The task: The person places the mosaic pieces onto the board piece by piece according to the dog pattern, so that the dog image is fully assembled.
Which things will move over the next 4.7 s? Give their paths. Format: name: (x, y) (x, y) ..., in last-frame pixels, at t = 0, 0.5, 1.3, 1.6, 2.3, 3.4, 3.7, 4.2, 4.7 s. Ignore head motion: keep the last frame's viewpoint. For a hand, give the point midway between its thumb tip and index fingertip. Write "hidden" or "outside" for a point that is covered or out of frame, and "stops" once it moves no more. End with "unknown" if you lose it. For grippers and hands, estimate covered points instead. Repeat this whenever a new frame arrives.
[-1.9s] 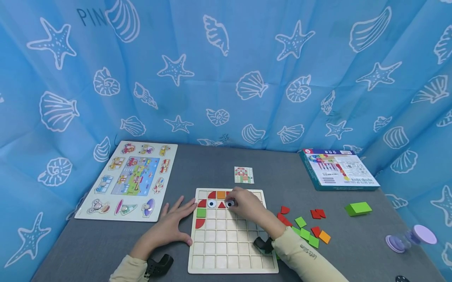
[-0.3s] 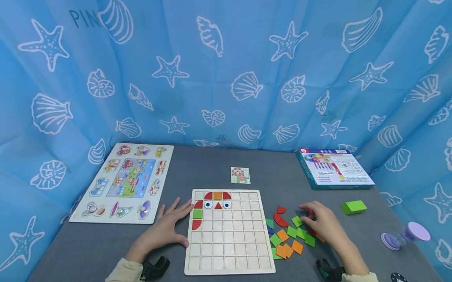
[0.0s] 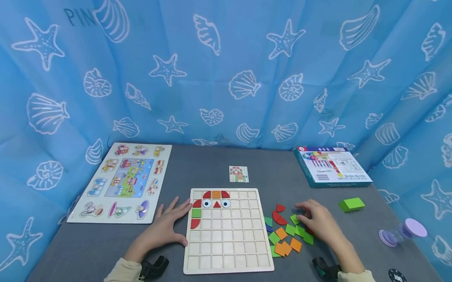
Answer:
red quarter-circle tile: (276, 216) (276, 216) (275, 214) (275, 213) (238, 206) (207, 214) stops
right hand: (300, 212) (281, 216) (277, 216) (277, 216) (241, 208) (222, 211) (264, 207) (292, 218) (293, 222)

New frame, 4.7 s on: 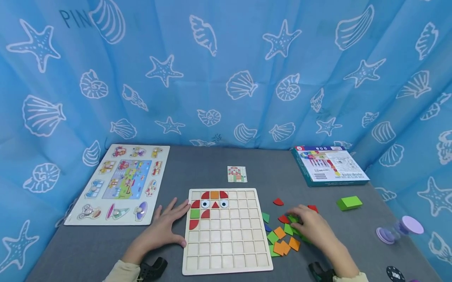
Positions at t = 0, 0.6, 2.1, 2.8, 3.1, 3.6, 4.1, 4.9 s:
red quarter-circle tile: (283, 219) (281, 217) (213, 219) (205, 223) stops
right hand: (292, 221) (285, 218) (219, 222) (210, 226) (211, 224) (269, 206) (282, 205) (279, 204)

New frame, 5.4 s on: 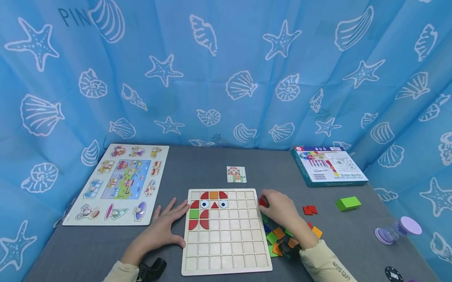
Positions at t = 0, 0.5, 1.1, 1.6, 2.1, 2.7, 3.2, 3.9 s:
red quarter-circle tile: (263, 202) (227, 211) (224, 214) stops
red quarter-circle tile: (307, 211) (307, 211) (307, 211) (307, 210) (307, 210) (304, 209) (299, 209) (237, 218)
right hand: (263, 205) (229, 213) (235, 210) (294, 208) (307, 213) (306, 211) (301, 212) (238, 221)

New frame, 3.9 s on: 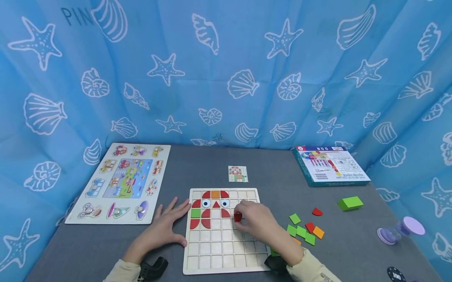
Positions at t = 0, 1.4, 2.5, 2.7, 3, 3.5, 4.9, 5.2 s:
red quarter-circle tile: (238, 217) (226, 222) stops
orange square tile: (319, 233) hidden (320, 229) (303, 220) (255, 215) (220, 225) (216, 223) (216, 223)
right hand: (239, 220) (278, 208) (323, 233) (305, 223) (258, 218) (224, 226) (298, 222) (298, 223)

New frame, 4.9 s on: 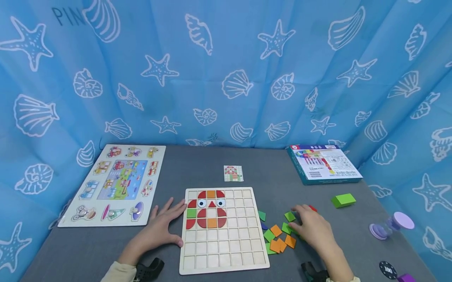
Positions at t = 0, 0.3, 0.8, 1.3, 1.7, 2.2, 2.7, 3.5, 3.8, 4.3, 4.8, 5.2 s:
green square tile: (290, 216) (290, 216) (272, 209) (221, 230) (214, 233) stops
green square tile: (287, 228) (287, 228) (287, 228) (287, 228) (287, 228) (287, 228) (287, 228) (287, 227) (287, 226) (238, 235) (214, 246) (212, 247)
right hand: (293, 220) (293, 221) (275, 213) (224, 232) (217, 236) (218, 235) (263, 222) (290, 231) (288, 229) (241, 237) (215, 248) (214, 249)

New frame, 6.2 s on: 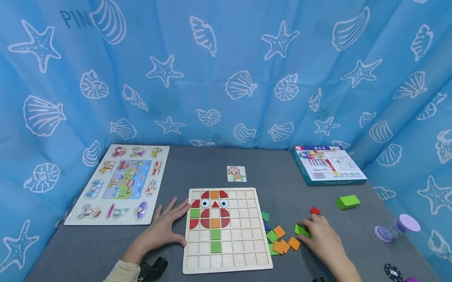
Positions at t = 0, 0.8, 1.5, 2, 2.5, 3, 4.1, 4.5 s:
green square tile: (299, 230) (283, 223) (220, 256) (215, 260) stops
orange square tile: (279, 232) (279, 232) (279, 232) (279, 232) (279, 232) (278, 231) (257, 224) (227, 233)
right hand: (302, 235) (283, 227) (222, 259) (216, 263) (232, 250) (280, 231) (259, 227) (231, 234)

